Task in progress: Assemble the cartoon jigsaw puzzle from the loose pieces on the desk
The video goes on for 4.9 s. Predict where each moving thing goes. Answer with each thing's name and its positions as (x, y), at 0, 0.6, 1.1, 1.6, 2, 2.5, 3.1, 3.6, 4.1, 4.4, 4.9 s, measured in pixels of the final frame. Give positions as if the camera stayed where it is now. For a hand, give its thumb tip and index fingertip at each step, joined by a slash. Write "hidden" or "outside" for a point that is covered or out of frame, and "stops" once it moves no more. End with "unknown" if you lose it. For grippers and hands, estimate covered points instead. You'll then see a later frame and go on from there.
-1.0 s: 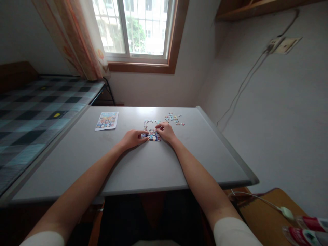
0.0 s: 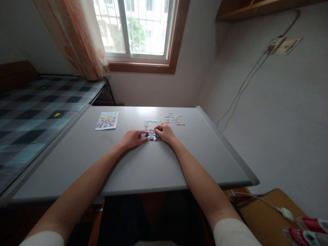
right hand: (156, 130)/(154, 130) (156, 130)/(154, 130) (156, 130)/(154, 130) (156, 130)/(154, 130) (156, 130)/(154, 130) (156, 130)/(154, 130) (156, 130)/(154, 130) (156, 129)/(154, 129) (186, 123)/(184, 118) (185, 125)/(185, 122) (184, 126)/(184, 125)

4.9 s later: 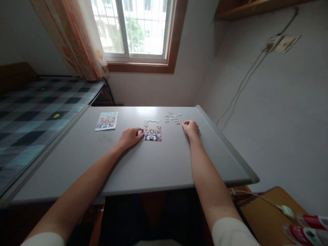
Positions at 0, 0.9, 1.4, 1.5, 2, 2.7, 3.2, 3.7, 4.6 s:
small jigsaw piece: (183, 124) (179, 118) (174, 119) (173, 119) (168, 122) (163, 124) (163, 124) (160, 125) (152, 130)
right hand: (183, 125)/(184, 124) (178, 119)/(179, 118) (174, 118)/(174, 118) (174, 118)/(174, 118) (168, 121)/(169, 121) (164, 123)/(164, 123) (164, 124)/(164, 124) (160, 126)/(159, 125) (153, 130)/(150, 130)

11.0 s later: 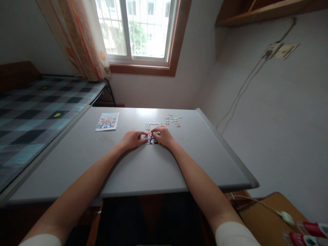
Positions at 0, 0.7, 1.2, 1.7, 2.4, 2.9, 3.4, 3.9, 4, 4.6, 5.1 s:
right hand: (154, 133)/(150, 134) (154, 132)/(150, 134) (155, 131)/(151, 132) (155, 132)/(151, 131) (159, 129)/(156, 128) (159, 130)/(156, 130) (159, 130)/(156, 130) (168, 121)/(166, 119) (171, 118)/(169, 116) (168, 118)/(167, 118) (168, 119)/(168, 118)

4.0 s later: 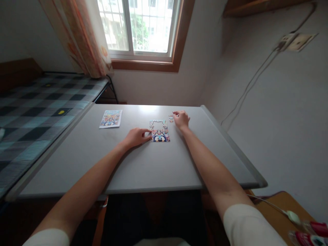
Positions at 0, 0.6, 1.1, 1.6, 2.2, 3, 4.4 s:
small jigsaw piece: (171, 117) (171, 117) (170, 115) (162, 114) (159, 123) (157, 126) (161, 124)
right hand: (175, 115)/(173, 114) (171, 115)/(171, 115) (172, 116)/(172, 116) (162, 115)/(161, 112) (159, 123)/(161, 123) (158, 126)/(156, 126) (162, 125)/(159, 124)

